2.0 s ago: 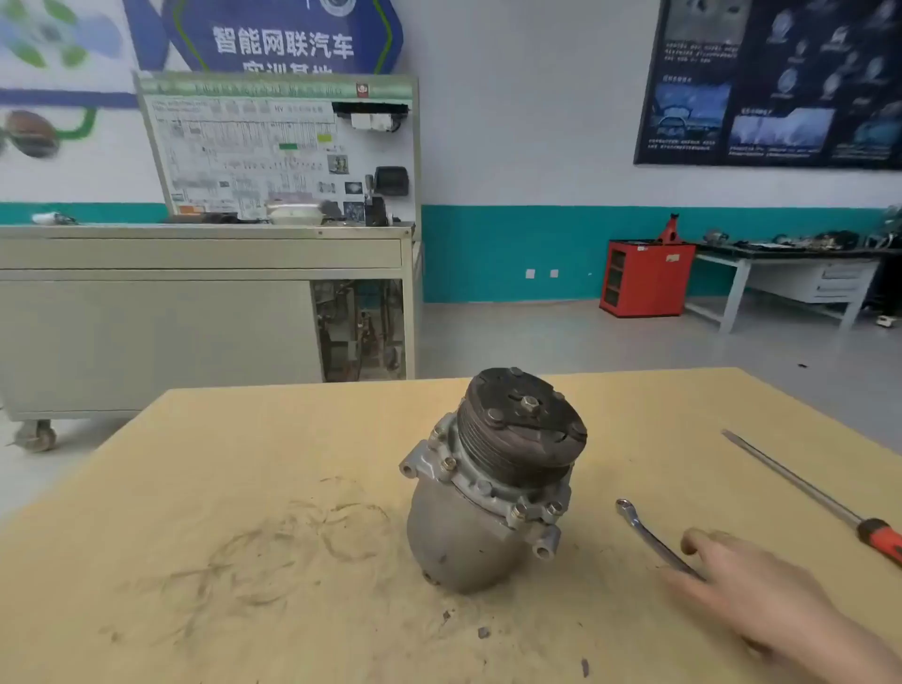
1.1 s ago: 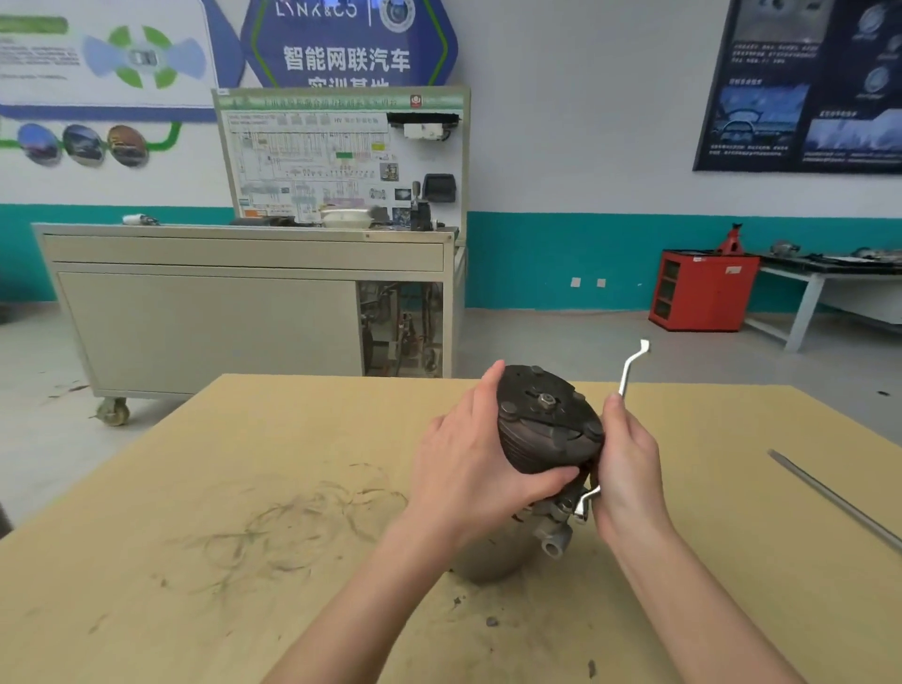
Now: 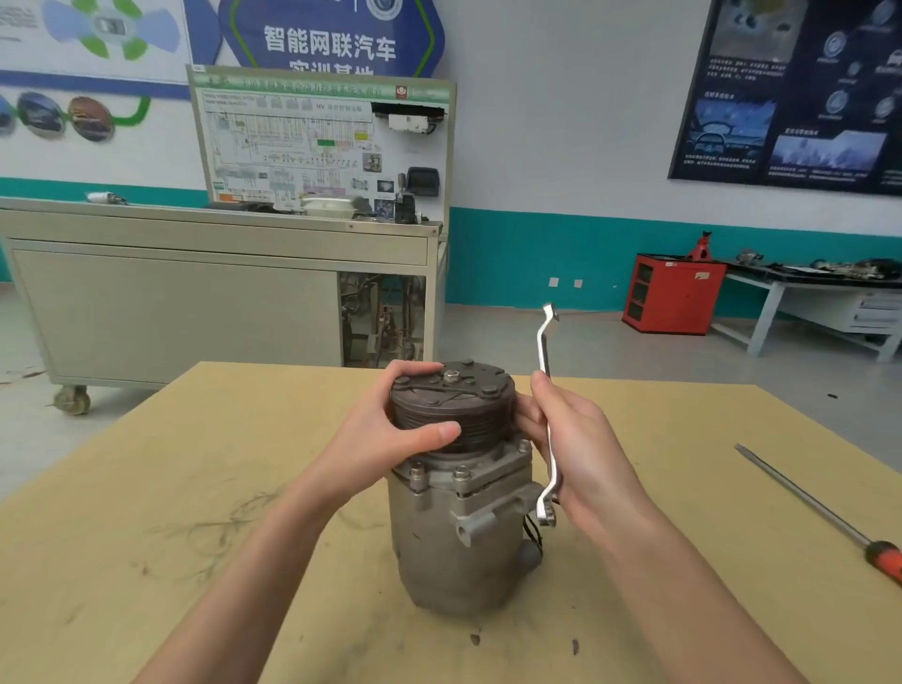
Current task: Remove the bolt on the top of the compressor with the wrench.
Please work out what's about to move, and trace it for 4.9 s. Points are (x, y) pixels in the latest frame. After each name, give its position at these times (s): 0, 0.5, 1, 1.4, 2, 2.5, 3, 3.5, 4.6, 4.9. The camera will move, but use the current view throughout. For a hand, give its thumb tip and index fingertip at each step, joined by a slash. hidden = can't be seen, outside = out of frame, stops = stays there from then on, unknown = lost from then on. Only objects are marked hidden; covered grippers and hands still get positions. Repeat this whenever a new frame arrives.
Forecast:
silver double-ended ring wrench: (547, 416) (624, 411) (637, 437) (637, 427) (642, 443) (634, 477) (593, 458) (577, 453) (591, 466) (546, 408)
left hand: (462, 435)/(449, 371) (457, 432)/(435, 359) (447, 494)/(396, 392) (439, 491)/(399, 403) stops
right hand: (533, 367)/(528, 415) (622, 372)/(595, 395) (629, 417)/(601, 432) (630, 411)/(593, 422) (639, 421)/(598, 400) (614, 451)/(580, 383) (538, 451)/(526, 437) (500, 459)/(485, 451) (538, 453)/(508, 456) (537, 405)/(517, 413)

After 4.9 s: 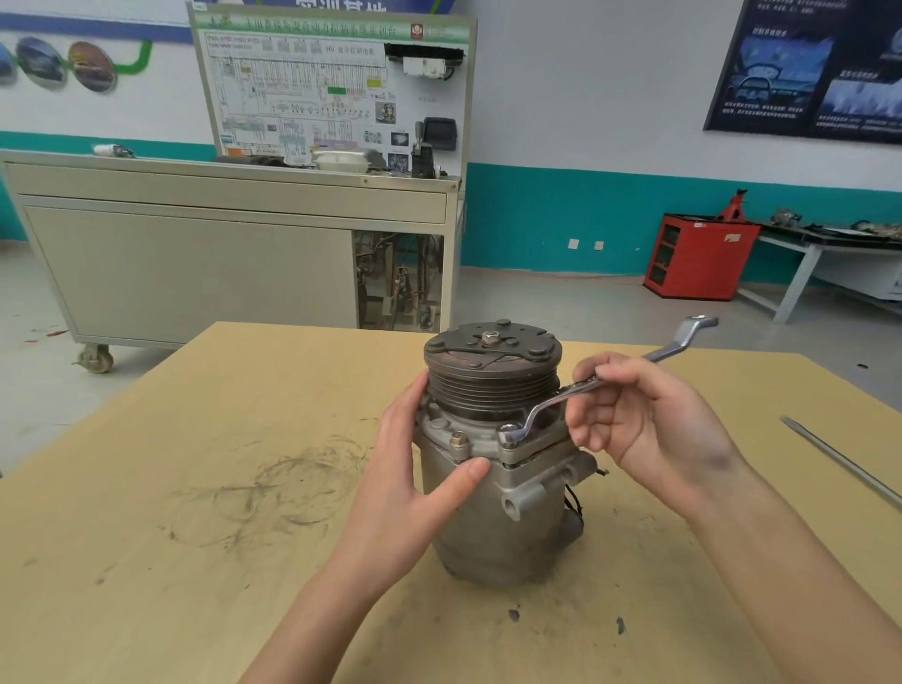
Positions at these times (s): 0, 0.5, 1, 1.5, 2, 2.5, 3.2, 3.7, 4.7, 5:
silver double-ended ring wrench: (609, 377) (666, 491) (675, 378) (676, 451) (673, 403) (661, 512) (669, 447) (600, 387) (644, 363) (585, 418)
right hand: (598, 373)/(574, 381) (586, 455)/(552, 454) (641, 359)/(591, 381) (617, 417)/(577, 432) (636, 381)/(580, 403) (563, 456)/(547, 473) (626, 425)/(582, 436) (589, 382)/(568, 398) (641, 341)/(621, 364) (517, 423)/(527, 432)

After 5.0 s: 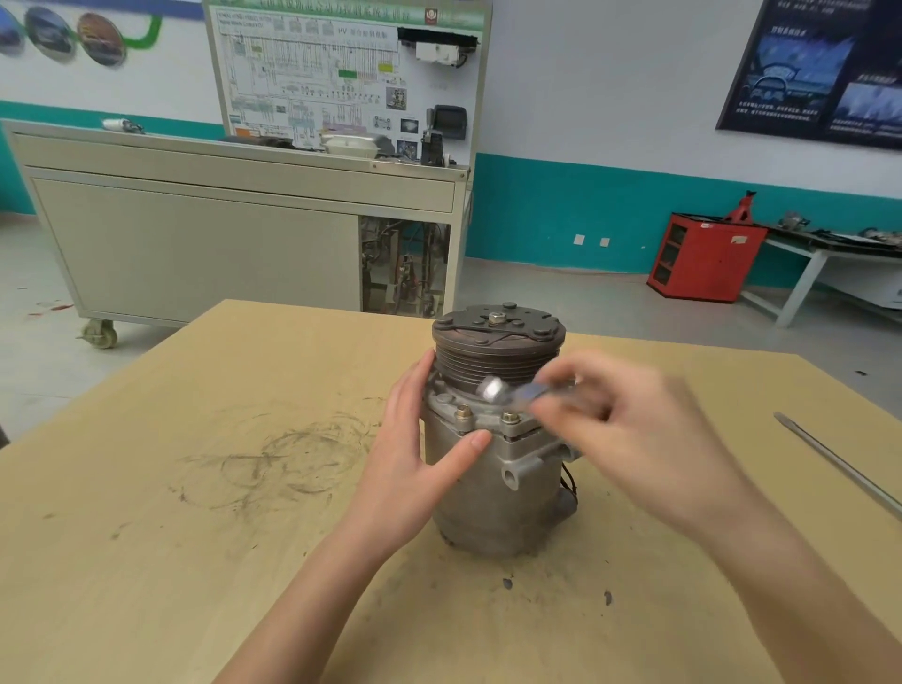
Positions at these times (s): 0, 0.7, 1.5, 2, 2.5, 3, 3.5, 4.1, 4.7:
silver double-ended ring wrench: (585, 392) (563, 401) (633, 499) (630, 421) (653, 501) (615, 406) (635, 517) (683, 440) (693, 553)
small hex bolt: (510, 420) (510, 420) (505, 421) (513, 416) (509, 421) (512, 410) (514, 420) (552, 425) (580, 426)
left hand: (486, 431)/(437, 342) (487, 431)/(436, 346) (488, 429)/(440, 342) (486, 430)/(439, 344) (488, 431)/(438, 341) (487, 428)/(437, 343) (488, 428)/(439, 342) (547, 452)/(436, 359) (546, 465)/(415, 333)
right hand: (521, 394)/(530, 405) (509, 404)/(509, 417) (587, 475)/(555, 460) (606, 403)/(583, 409) (610, 464)/(568, 453) (618, 387)/(576, 401) (605, 471)/(570, 456) (664, 420)/(629, 422) (653, 489)/(621, 479)

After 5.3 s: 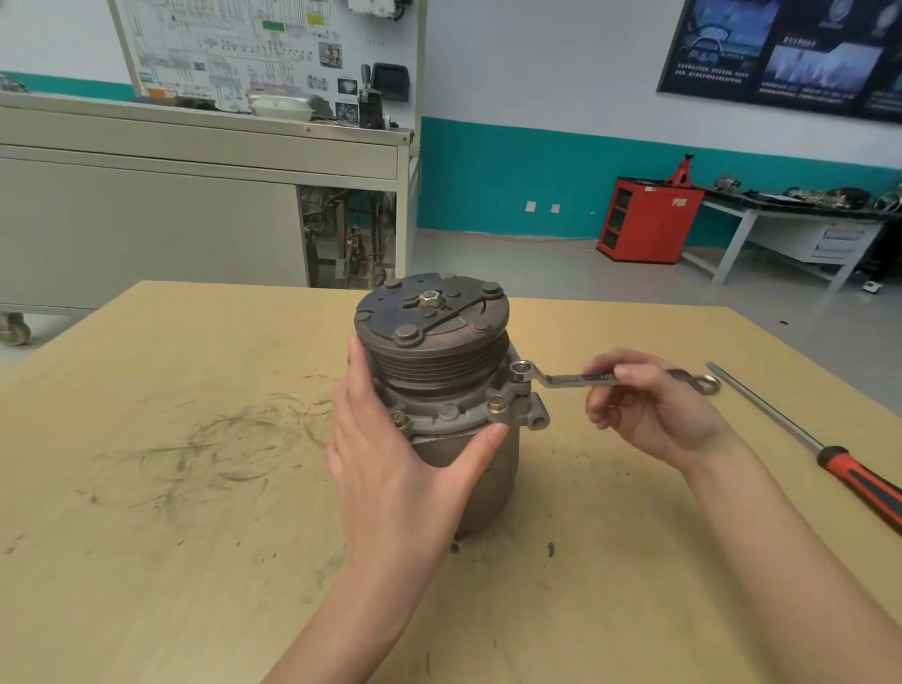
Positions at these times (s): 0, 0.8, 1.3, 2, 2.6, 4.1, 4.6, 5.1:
silver double-ended ring wrench: (616, 378) (624, 483) (622, 479) (544, 320) (675, 388) (559, 326) (580, 348) (732, 227)
small hex bolt: (520, 377) (521, 380) (520, 376) (512, 366) (517, 383) (515, 373) (518, 380) (622, 260)
left hand: (519, 420)/(365, 322) (505, 425)/(362, 325) (490, 432)/(378, 303) (483, 417)/(390, 304) (483, 427)/(385, 308) stops
right hand: (596, 369)/(581, 366) (576, 441)/(567, 423) (601, 448)/(574, 439) (517, 298)/(524, 319) (645, 371)/(606, 375) (547, 298)/(551, 322) (512, 367)/(522, 358) (624, 230)/(629, 240)

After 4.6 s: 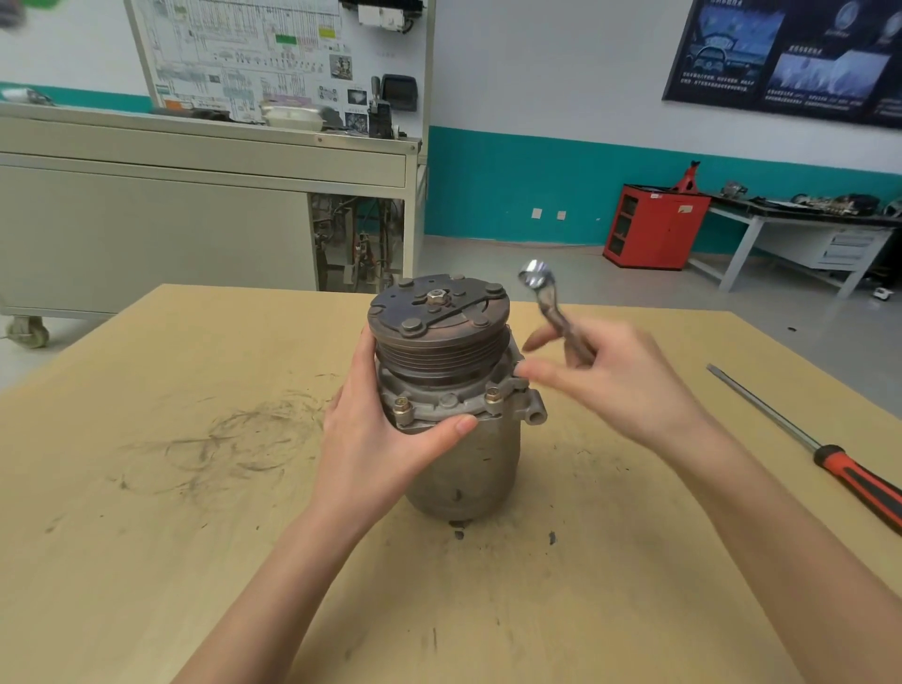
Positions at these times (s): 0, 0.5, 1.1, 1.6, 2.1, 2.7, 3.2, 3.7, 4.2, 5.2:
gray metal compressor with pulley: (451, 396) (450, 396) (448, 399) (467, 403) (470, 398) (471, 394) (471, 397) (465, 395) stops
silver double-ended ring wrench: (578, 343) (715, 231) (689, 386) (704, 421) (624, 479) (570, 494) (573, 492) (623, 482) (597, 366) (620, 481)
small hex bolt: (520, 372) (615, 261) (642, 436) stops
left hand: (484, 413)/(397, 306) (484, 417)/(395, 305) (449, 425)/(362, 291) (530, 423)/(367, 319) (522, 444)/(412, 317) (534, 435)/(400, 315) (534, 419)/(401, 315) (500, 419)/(398, 315) (492, 416)/(405, 316) (494, 420)/(407, 319)
right hand: (515, 360)/(525, 353) (617, 234)/(622, 243) (664, 354)/(633, 371) (699, 399)/(642, 381) (599, 458)/(595, 415) (562, 467)/(562, 444) (562, 466)/(559, 448) (604, 473)/(580, 456) (602, 362)/(579, 355) (568, 443)/(570, 422)

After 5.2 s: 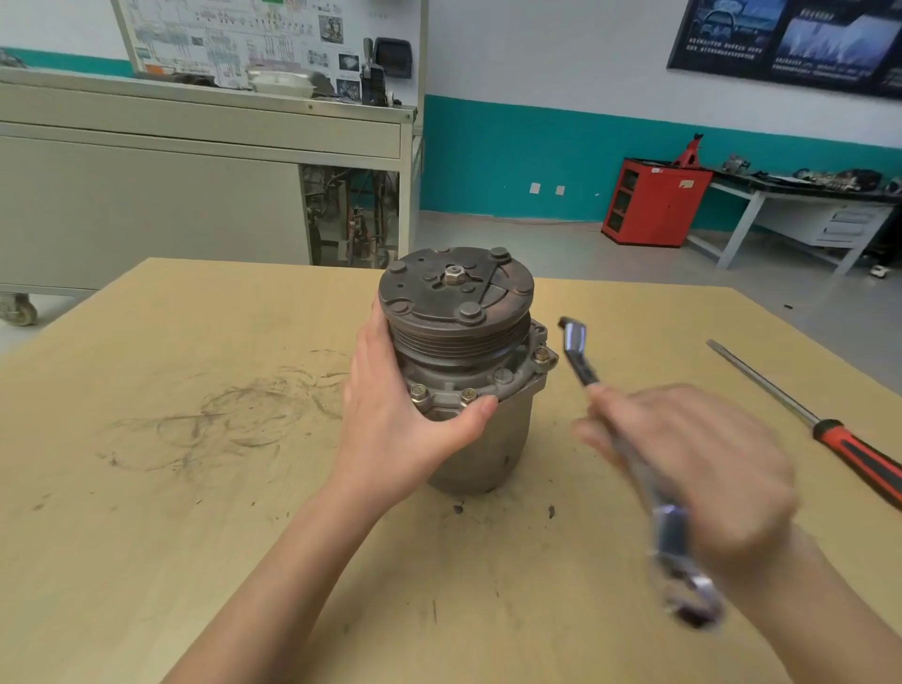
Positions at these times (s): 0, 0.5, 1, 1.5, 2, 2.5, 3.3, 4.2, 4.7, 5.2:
gray metal compressor with pulley: (462, 371) (460, 374) (460, 366) (466, 343) (484, 337) (486, 337) (473, 336) stops
silver double-ended ring wrench: (627, 454) (550, 482) (612, 327) (617, 291) (574, 402) (575, 396) (610, 312) (582, 399) (569, 408) (585, 406)
left hand: (495, 393)/(403, 289) (497, 388)/(400, 288) (488, 380)/(395, 282) (498, 349)/(408, 266) (525, 331)/(421, 241) (528, 334)/(423, 246) (513, 346)/(402, 257) stops
right hand: (573, 415)/(575, 394) (518, 459)/(539, 426) (606, 316)/(596, 324) (616, 272)/(596, 282) (559, 371)/(575, 362) (568, 370)/(569, 367) (604, 310)/(591, 302) (557, 365)/(548, 351) (550, 377)/(543, 369) (573, 385)/(551, 371)

